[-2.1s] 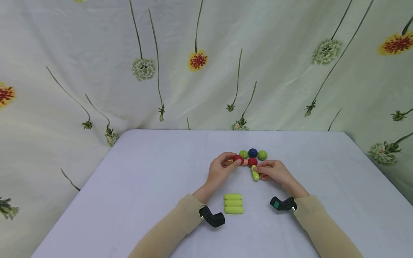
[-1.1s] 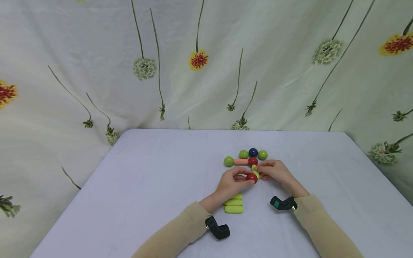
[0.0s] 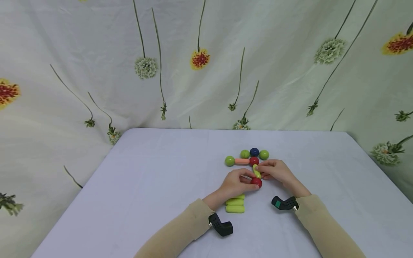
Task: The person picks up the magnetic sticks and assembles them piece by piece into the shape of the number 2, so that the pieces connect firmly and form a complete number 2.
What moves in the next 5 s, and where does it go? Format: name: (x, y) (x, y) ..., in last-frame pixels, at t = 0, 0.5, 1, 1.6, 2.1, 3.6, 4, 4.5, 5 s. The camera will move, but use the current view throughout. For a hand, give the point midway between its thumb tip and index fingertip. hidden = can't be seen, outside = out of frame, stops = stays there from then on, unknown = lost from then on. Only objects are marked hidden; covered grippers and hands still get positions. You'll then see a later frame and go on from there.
left hand: (249, 181) (249, 182) (250, 182) (250, 182) (250, 181) (233, 180) (227, 185) (226, 191) (227, 193)

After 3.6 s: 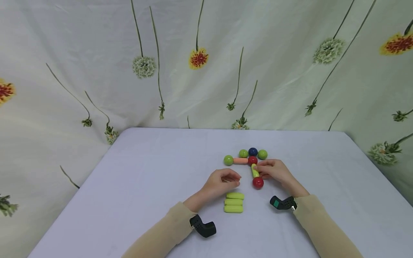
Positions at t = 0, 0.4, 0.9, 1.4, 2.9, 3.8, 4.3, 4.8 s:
lime-green magnetic stick: (235, 196) (235, 196) (235, 196) (235, 196) (236, 183) (242, 179) stops
left hand: (232, 180) (225, 185) (225, 191) (225, 193) (226, 181) (231, 177) stops
right hand: (247, 166) (247, 166) (247, 166) (247, 167) (250, 165) (251, 178) (249, 181) (249, 181)

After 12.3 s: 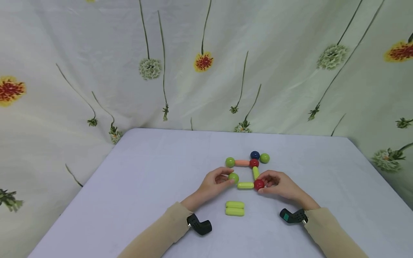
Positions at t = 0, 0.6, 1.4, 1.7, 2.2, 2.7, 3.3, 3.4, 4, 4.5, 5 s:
right hand: (249, 185) (250, 184) (249, 184) (249, 184) (250, 184) (250, 184) (251, 176) (250, 175) (235, 189) (228, 197) (226, 205)

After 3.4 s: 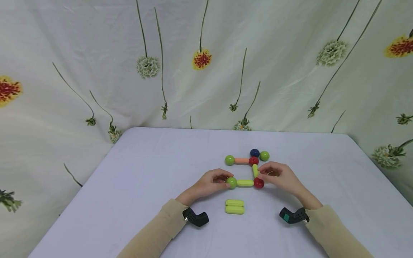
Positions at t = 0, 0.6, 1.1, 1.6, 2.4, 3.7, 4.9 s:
lime-green magnetic stick: (235, 210) (235, 210) (235, 210) (234, 213) (232, 219) stops
right hand: (250, 174) (234, 187) (228, 196) (225, 203) (223, 209) (227, 196) (227, 193)

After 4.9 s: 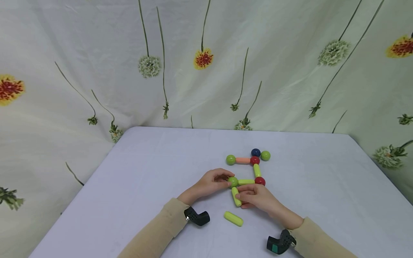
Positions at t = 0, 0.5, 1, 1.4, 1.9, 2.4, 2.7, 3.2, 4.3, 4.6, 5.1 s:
right hand: (228, 192) (228, 191) (228, 193) (227, 193) (226, 193) (226, 194) (226, 193) (226, 193) (256, 160) (262, 155) (260, 154)

